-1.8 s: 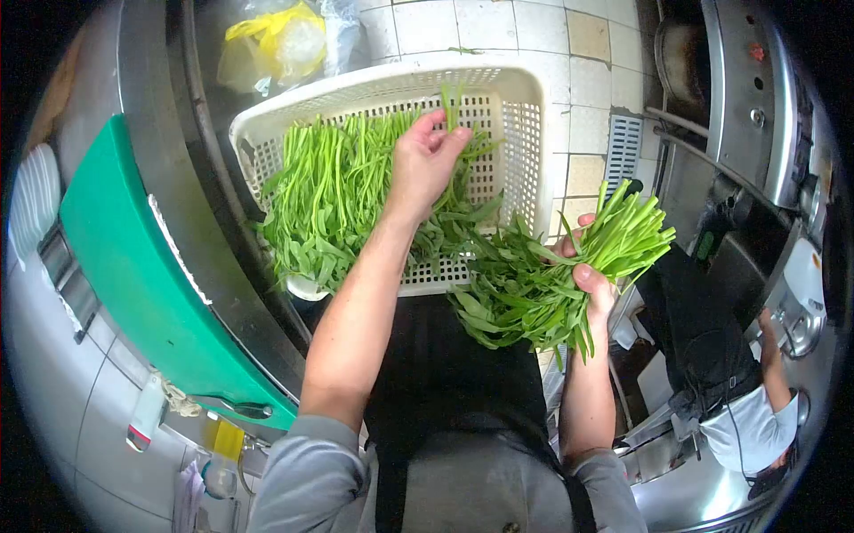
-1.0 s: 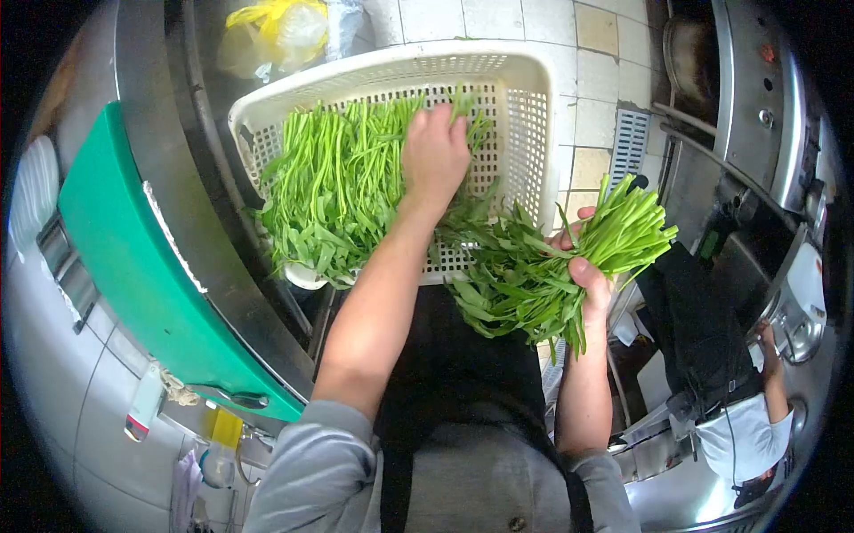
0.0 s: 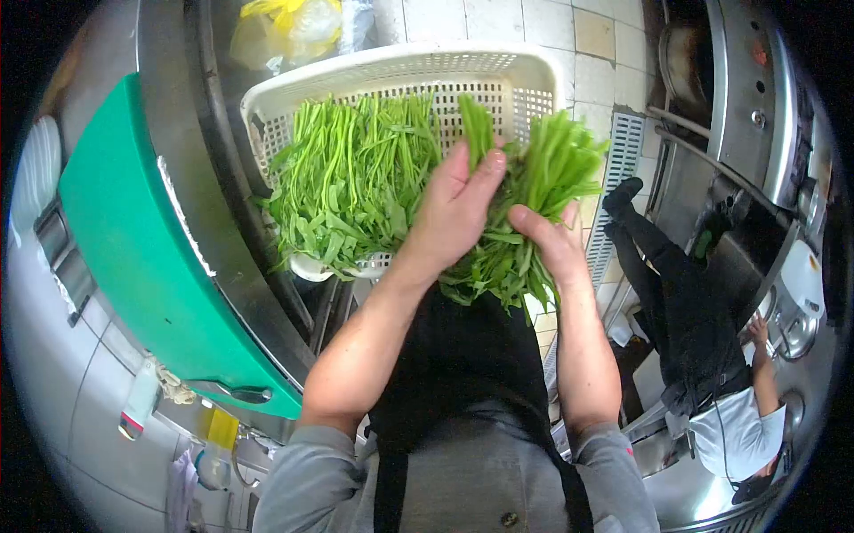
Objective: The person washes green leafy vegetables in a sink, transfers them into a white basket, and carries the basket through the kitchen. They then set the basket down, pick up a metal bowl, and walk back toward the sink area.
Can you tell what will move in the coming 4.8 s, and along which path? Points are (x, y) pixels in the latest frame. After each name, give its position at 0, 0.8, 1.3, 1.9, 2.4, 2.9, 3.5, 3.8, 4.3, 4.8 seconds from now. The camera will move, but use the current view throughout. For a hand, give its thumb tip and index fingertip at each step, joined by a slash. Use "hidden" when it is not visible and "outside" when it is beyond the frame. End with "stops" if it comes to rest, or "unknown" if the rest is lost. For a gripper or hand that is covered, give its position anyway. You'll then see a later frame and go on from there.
bunch of leafy greens: (531, 213) (571, 231) (619, 250) (597, 263) (597, 257) (586, 252) (571, 251) (567, 244) stops
bunch of leafy greens: (403, 173) (403, 173) (403, 173) (403, 173) (403, 173) (403, 173) (444, 160) (431, 163) stops
bunch of leafy greens: (323, 184) (323, 184) (323, 184) (323, 184) (323, 184) (323, 184) (323, 184) (323, 184) (348, 175) (313, 190)
left hand: (501, 149)/(510, 128) (472, 202)/(488, 169) (467, 219)/(471, 207) (528, 238)/(522, 192) (453, 177)/(446, 141) (440, 175)/(363, 139) (455, 173)/(420, 123) (491, 183)/(435, 135) (360, 154)/(300, 109) (368, 157)/(298, 105)
right hand: (509, 209)/(521, 165) (577, 208)/(596, 158) (655, 235)/(660, 182) (615, 243)/(631, 191) (619, 243)/(633, 190) (605, 240)/(615, 187) (588, 235)/(596, 197) (579, 229)/(586, 191) (582, 230)/(590, 192) (582, 222)/(587, 186)

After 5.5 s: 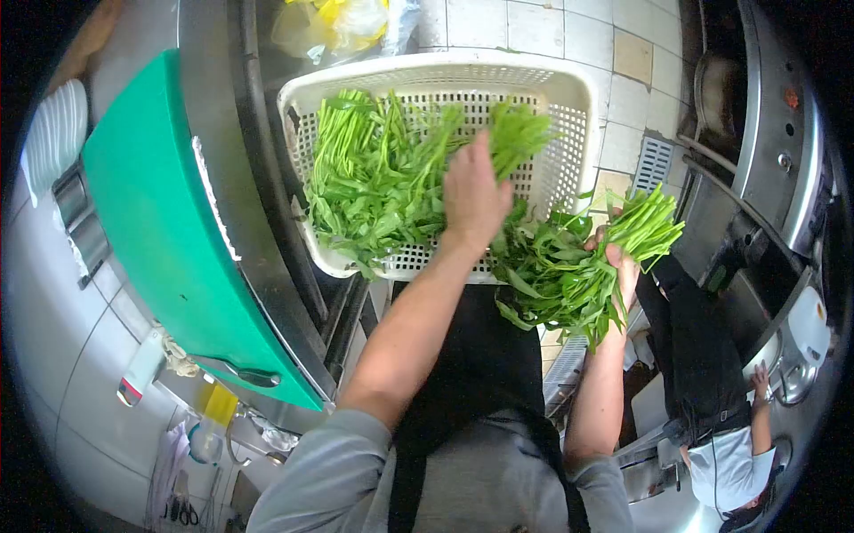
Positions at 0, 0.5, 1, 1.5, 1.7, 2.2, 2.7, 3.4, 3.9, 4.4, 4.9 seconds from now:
bunch of leafy greens: (590, 260) (588, 258) (587, 258) (587, 258) (587, 257) (588, 255) (586, 254) (581, 263) (575, 266) (576, 273) (580, 273)
bunch of leafy greens: (500, 173) (508, 172) (508, 172) (508, 172) (508, 172) (508, 172) (458, 180) (401, 204) (459, 195) (493, 173) (493, 173)
left hand: (503, 179)/(470, 126) (484, 145)/(435, 107) (494, 134)/(485, 133) (403, 161)/(397, 132) (451, 147)/(440, 136) (542, 158)/(468, 113) (461, 160)/(449, 126) (428, 169)/(421, 140) (480, 185)/(470, 161) (510, 152)/(444, 104) (395, 154)/(326, 116)
right hand: (623, 246)/(615, 210) (621, 240)/(612, 205) (608, 237)/(612, 205) (618, 238)/(610, 205) (612, 236)/(609, 204) (606, 235)/(607, 202) (605, 238)/(612, 204) (585, 241)/(585, 209) (590, 238)/(585, 196) (600, 249)/(600, 218) (605, 252)/(606, 214)

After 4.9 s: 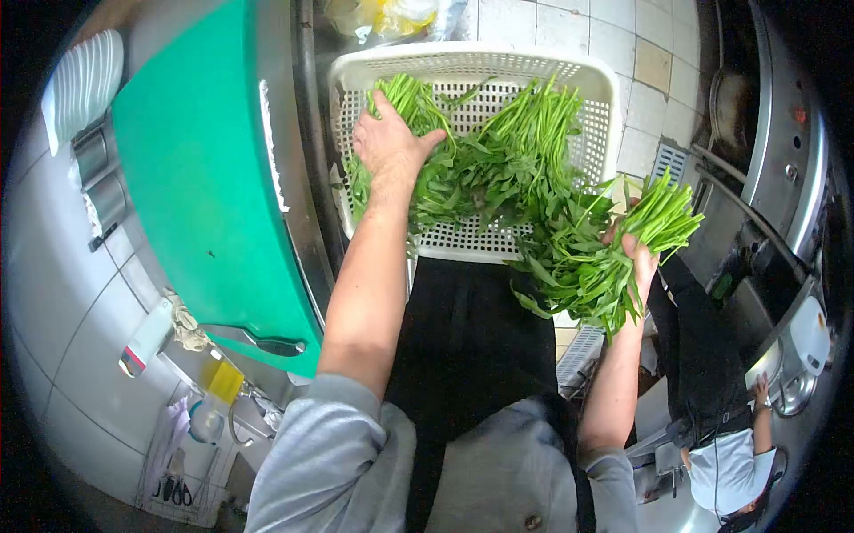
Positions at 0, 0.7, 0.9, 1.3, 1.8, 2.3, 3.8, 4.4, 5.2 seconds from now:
bunch of leafy greens: (411, 153) (430, 153) (434, 151) stops
left hand: (437, 133)/(373, 90) (424, 127)/(403, 95) (432, 136)/(426, 105) (417, 118)/(388, 77) (525, 127)/(491, 120) (388, 97)/(369, 78) (379, 115)/(373, 109) (399, 140)/(374, 117) (420, 120)/(428, 117)
right hand: (633, 233)/(632, 202) (631, 222)/(627, 207) (630, 221)/(628, 200) (626, 222)/(629, 201) (628, 228)/(633, 208) (628, 216)/(625, 196) (629, 221)/(619, 213) (630, 219)/(619, 215) (622, 222)/(624, 206)

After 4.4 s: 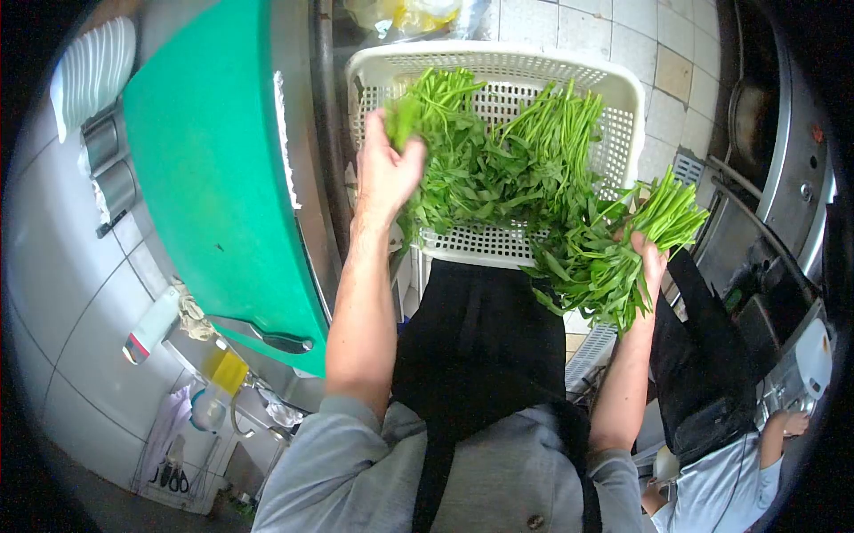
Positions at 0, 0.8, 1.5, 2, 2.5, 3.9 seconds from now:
bunch of leafy greens: (552, 157) (552, 157) (552, 157) (581, 169) (567, 167) (567, 167)
left hand: (418, 138)/(392, 113) (446, 119)/(453, 117) (589, 172)/(530, 117) (579, 172)/(568, 141) (555, 173)/(498, 103) (444, 125)/(403, 83)
right hand: (647, 229)/(636, 225) (639, 232)/(642, 216) (639, 228)/(639, 215) stops

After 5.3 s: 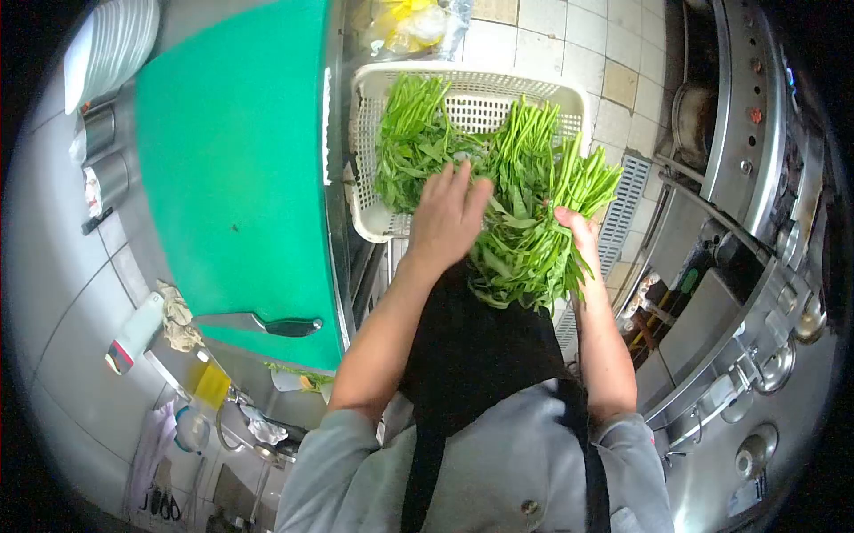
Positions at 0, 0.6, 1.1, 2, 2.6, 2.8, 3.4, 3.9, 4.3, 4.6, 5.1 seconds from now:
white perforated plastic basket: (467, 157) (467, 157) (467, 157) (468, 158) (465, 158) (465, 160) (553, 137) (569, 194) (591, 196) (570, 194) (584, 140)
bunch of leafy greens: (550, 227) (476, 151) (476, 147) (462, 151) (477, 157) (478, 158) (551, 127) (576, 178) (583, 172) (553, 163) (550, 116)
bunch of leafy greens: (520, 167) (520, 167) (520, 167) (521, 165) (531, 164) (531, 165) (599, 147) (632, 207) (635, 205) (616, 183) (622, 124)
bunch of leafy greens: (414, 144) (414, 144) (414, 144) (401, 148) (400, 160) (399, 156) (483, 135) (490, 190) (517, 180) (490, 203) (498, 162)
left hand: (488, 187)/(461, 160) (435, 174)/(415, 151) (438, 257)/(424, 226) (421, 213)/(428, 206) (382, 223)/(377, 219) (388, 230)/(384, 217) (440, 283)/(422, 252) (445, 278)/(434, 233) (448, 258)/(443, 219) (442, 280)/(433, 250) (448, 265)/(442, 248)
right hand: (559, 210)/(555, 197) (466, 136)/(478, 126) (493, 164)/(514, 128) (591, 227)/(604, 206) (565, 193)/(574, 176) (565, 184)/(569, 168) (662, 177)/(657, 166) (690, 268)/(695, 249) (684, 286)/(697, 268) (677, 254)/(686, 232) (711, 187)/(717, 157)

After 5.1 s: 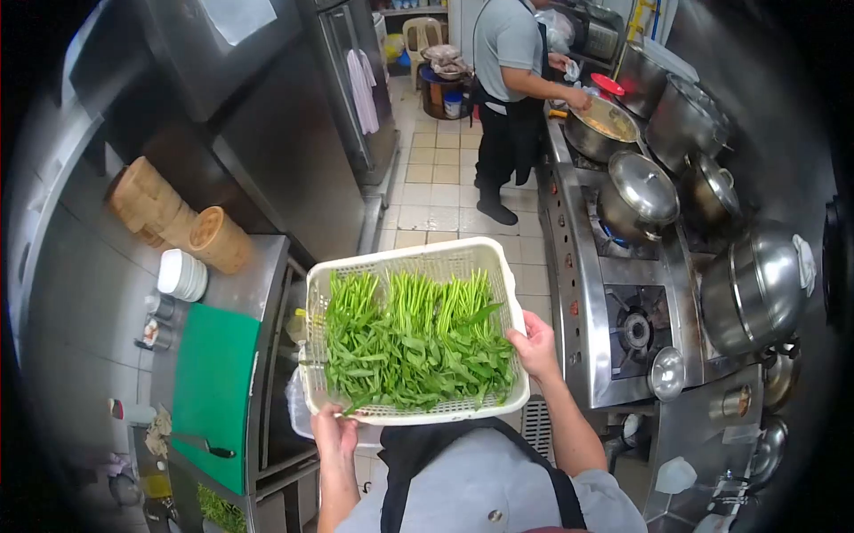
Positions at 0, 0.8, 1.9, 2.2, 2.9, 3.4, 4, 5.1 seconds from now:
white perforated plastic basket: (414, 333) (452, 190) (435, 116) (438, 107) (435, 100) (447, 92) (482, 81) (496, 69)
bunch of leafy greens: (411, 333) (455, 191) (434, 117) (437, 108) (433, 99) (448, 92) (482, 82) hidden
bunch of leafy greens: (467, 330) (498, 214) (466, 122) (467, 114) (456, 105) (461, 100) (491, 91) hidden
bunch of leafy greens: (355, 336) (413, 160) (405, 102) (410, 93) (415, 87) (435, 76) (474, 66) hidden
left hand: (339, 403)/(338, 396) (372, 172)/(370, 165) (385, 117)/(384, 120) (391, 104)/(395, 107) (393, 100)/(397, 104) (411, 78)/(412, 81) (452, 58)/(454, 61) (476, 52)/(476, 58)
right hand: (510, 329)/(510, 309) (527, 193)/(531, 187) (479, 88)/(482, 87) (477, 81)/(480, 81) (459, 74)/(464, 72) (462, 79)/(469, 81) (489, 76)/(491, 82) (492, 65)/(496, 69)

